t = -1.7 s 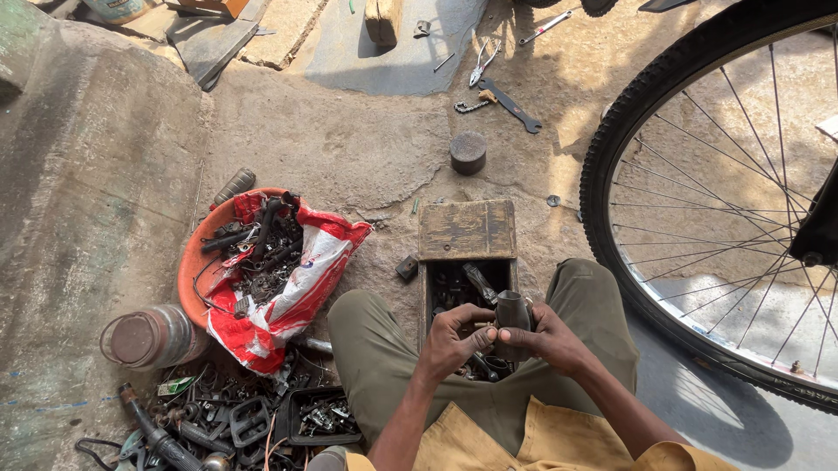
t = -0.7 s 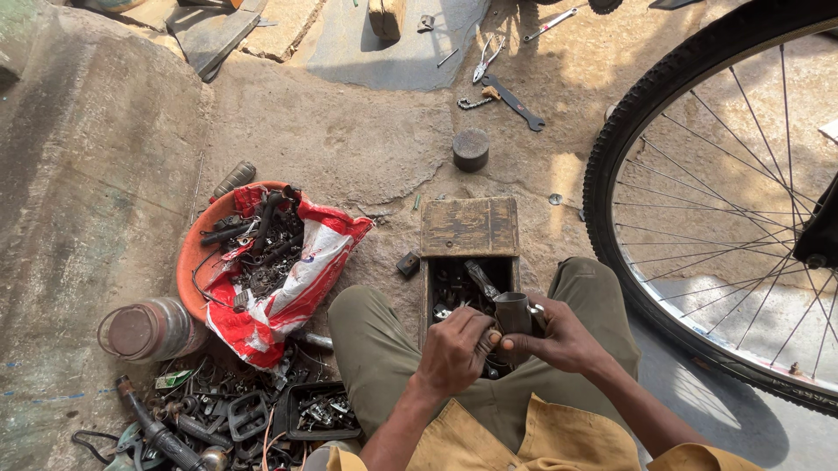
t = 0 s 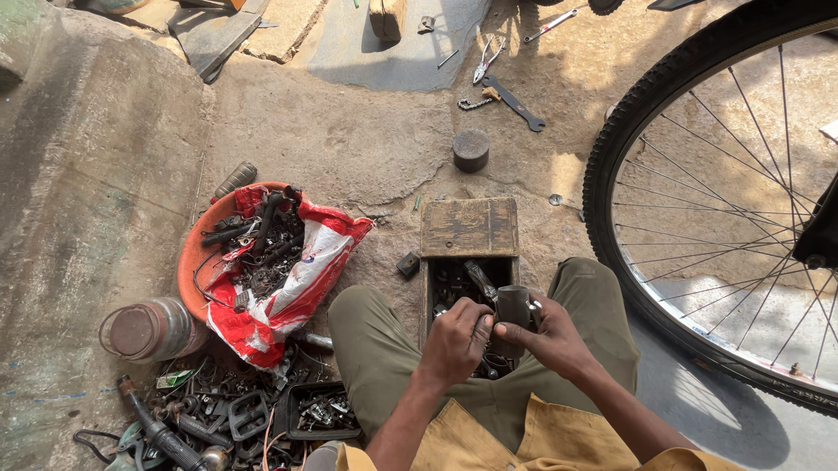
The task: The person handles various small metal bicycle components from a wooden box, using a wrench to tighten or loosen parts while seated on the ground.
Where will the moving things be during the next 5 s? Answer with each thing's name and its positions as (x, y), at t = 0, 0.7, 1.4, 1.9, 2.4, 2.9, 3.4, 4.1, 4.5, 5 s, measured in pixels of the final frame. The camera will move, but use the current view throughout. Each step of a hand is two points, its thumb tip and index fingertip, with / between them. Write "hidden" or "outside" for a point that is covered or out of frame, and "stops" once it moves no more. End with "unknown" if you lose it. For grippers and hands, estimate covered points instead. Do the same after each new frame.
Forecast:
dark rubber inner tube piece with valve stem: (512, 317) (510, 317) (484, 302) (484, 304) (496, 296) (502, 318) (503, 331) (483, 321) (465, 321) (401, 320)
small silver open-ended wrench: (534, 306) (533, 315) (537, 305) (521, 295) (534, 312) (535, 325) (533, 339) (554, 305) (503, 311) (493, 226)
left hand: (488, 317)/(487, 318) (485, 315)/(491, 311) (480, 312)/(472, 295) (483, 305)/(476, 295) (497, 302)/(491, 279) (513, 329)/(512, 296) (515, 349)/(524, 311) (496, 333)/(485, 304) (485, 333)/(478, 304) (384, 310)/(397, 307)
right hand: (497, 330)/(501, 306) (496, 331)/(503, 311) (511, 309)/(516, 301) (531, 304)/(524, 298) (530, 323)/(526, 307) (534, 338)/(528, 323) (532, 348)/(532, 336) (524, 312)/(521, 302) (490, 323)/(489, 326) (490, 246)/(493, 222)

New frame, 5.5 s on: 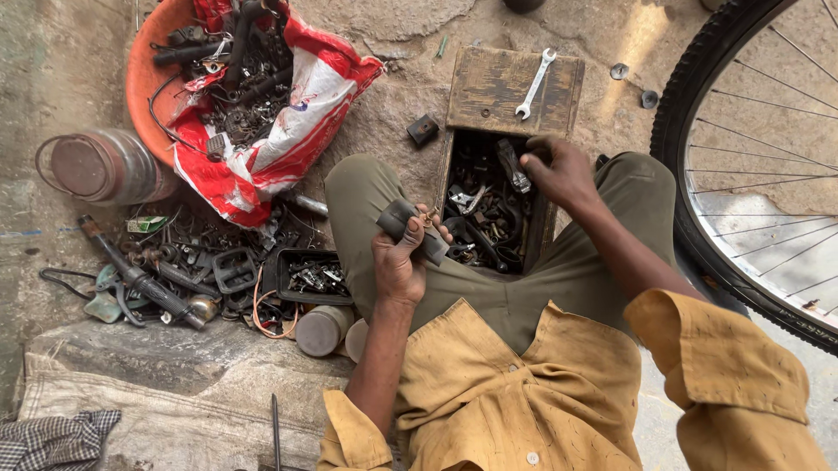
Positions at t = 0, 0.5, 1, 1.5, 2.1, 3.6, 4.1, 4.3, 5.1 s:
dark rubber inner tube piece with valve stem: (412, 232) (458, 236) (472, 256) (469, 259) (473, 262) (438, 219) (476, 226) (477, 216) (450, 218)
left hand: (415, 220)/(423, 211) (466, 233)/(470, 230) (471, 248)/(481, 243) (471, 251)/(481, 245) (477, 255)/(481, 239) (430, 191)/(445, 211) (461, 185)/(475, 195) (476, 190)/(475, 191) (462, 211)/(454, 193)
right hand: (524, 158)/(530, 143) (476, 257)/(482, 234) (489, 261)/(497, 264) (495, 268)/(492, 258) (489, 277)/(489, 244) (476, 329)/(488, 330) (626, 191)/(627, 145) (504, 239)/(508, 218) (493, 208)/(486, 238)

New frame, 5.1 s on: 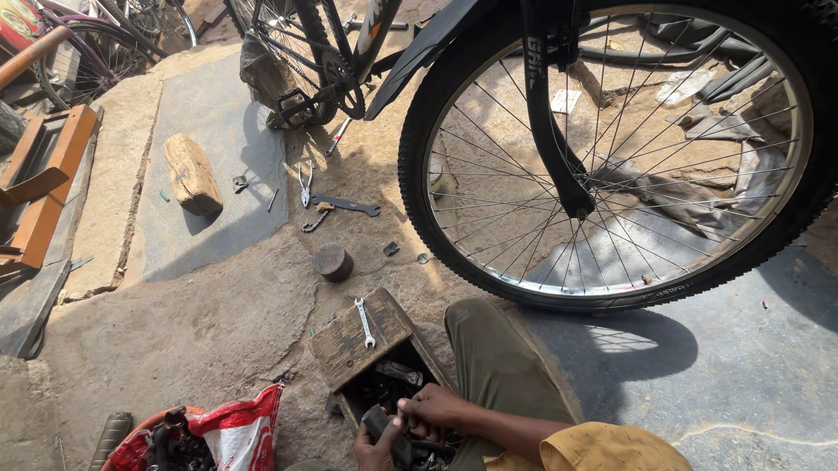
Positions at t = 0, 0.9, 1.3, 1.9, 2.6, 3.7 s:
left hand: (396, 416)/(384, 407) (395, 418)/(390, 408) (396, 417)/(388, 408) (398, 419)/(387, 408) (416, 359)/(402, 351) (401, 417)/(383, 410)
right hand: (399, 401)/(413, 427) (404, 410)/(410, 419) (404, 409)/(409, 422) (403, 412)/(407, 416) (416, 386)/(421, 401) (408, 413)/(412, 422)

